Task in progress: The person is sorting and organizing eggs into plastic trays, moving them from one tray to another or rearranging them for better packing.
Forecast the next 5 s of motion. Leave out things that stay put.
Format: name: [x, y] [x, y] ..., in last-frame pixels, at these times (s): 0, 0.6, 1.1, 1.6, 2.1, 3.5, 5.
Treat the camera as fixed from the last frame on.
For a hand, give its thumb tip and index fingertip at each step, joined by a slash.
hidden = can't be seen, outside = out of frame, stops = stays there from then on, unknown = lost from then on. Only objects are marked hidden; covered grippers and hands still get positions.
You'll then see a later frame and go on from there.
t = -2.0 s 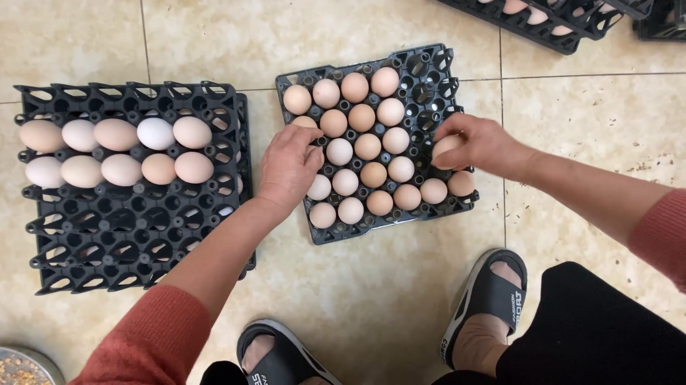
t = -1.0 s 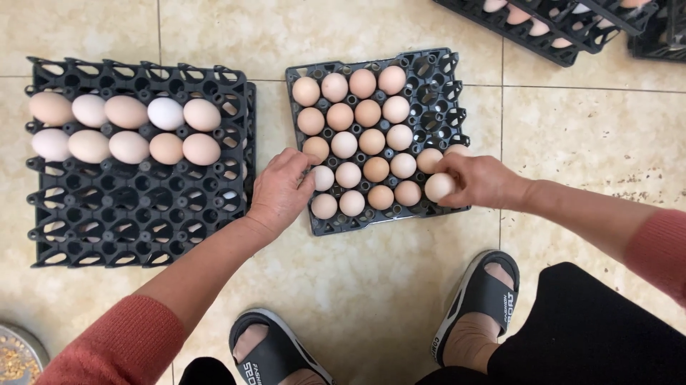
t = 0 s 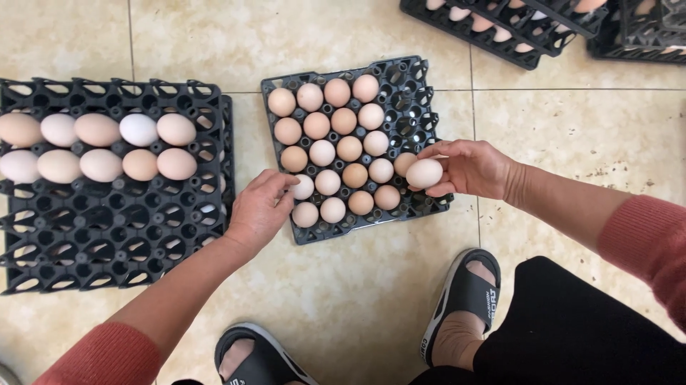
pale cream egg: [423, 173] [474, 152] [412, 194] stops
pale pink egg: [439, 185] [439, 185] [437, 185] [436, 186] [447, 183] [236, 191] [10, 210]
left hand: [291, 197]/[297, 184] [289, 200]/[296, 189] [290, 202]/[295, 192] [290, 202]/[296, 192] [290, 202]/[297, 191] [208, 150]/[262, 155] [13, 212]/outside
right hand: [441, 149]/[415, 154] [483, 140]/[467, 137] [421, 210]/[404, 184] [433, 195]/[443, 175] [463, 192]/[446, 168] [365, 149]/[351, 154] [403, 157]/[395, 156]

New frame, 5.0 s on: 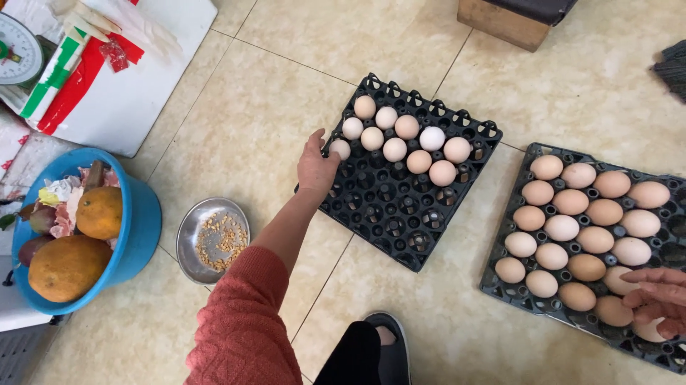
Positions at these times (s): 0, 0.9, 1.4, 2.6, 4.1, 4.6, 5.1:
light brown egg: hidden hidden hidden hidden outside [662, 262] [654, 290]
left hand: [333, 152]/[322, 132] [368, 142]/[353, 118] [389, 154]/[379, 132] [455, 210]/[460, 170] [451, 252]/[474, 231] [467, 282]/[487, 264] [489, 258]/[481, 231]
right hand: [638, 282]/[623, 275] [645, 291]/[629, 286] [650, 297]/[630, 291] [652, 299]/[629, 292] outside [682, 276]/[684, 247] outside

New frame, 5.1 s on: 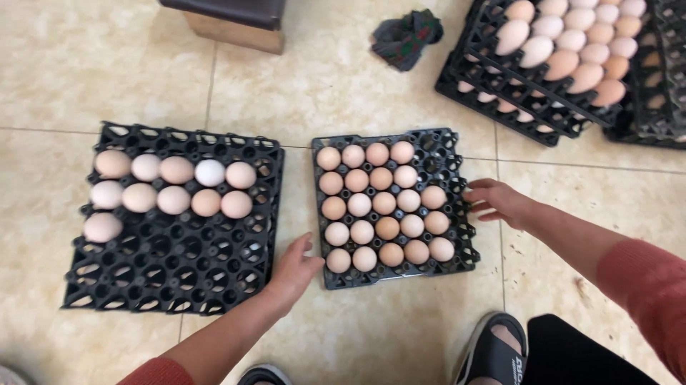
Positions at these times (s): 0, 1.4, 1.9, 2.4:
black plastic tray of eggs: [393, 207] [471, 247] [564, 285] [662, 350]
right hand: [462, 194]/[470, 185] [514, 272]/[509, 253] [621, 318]/[600, 289] outside

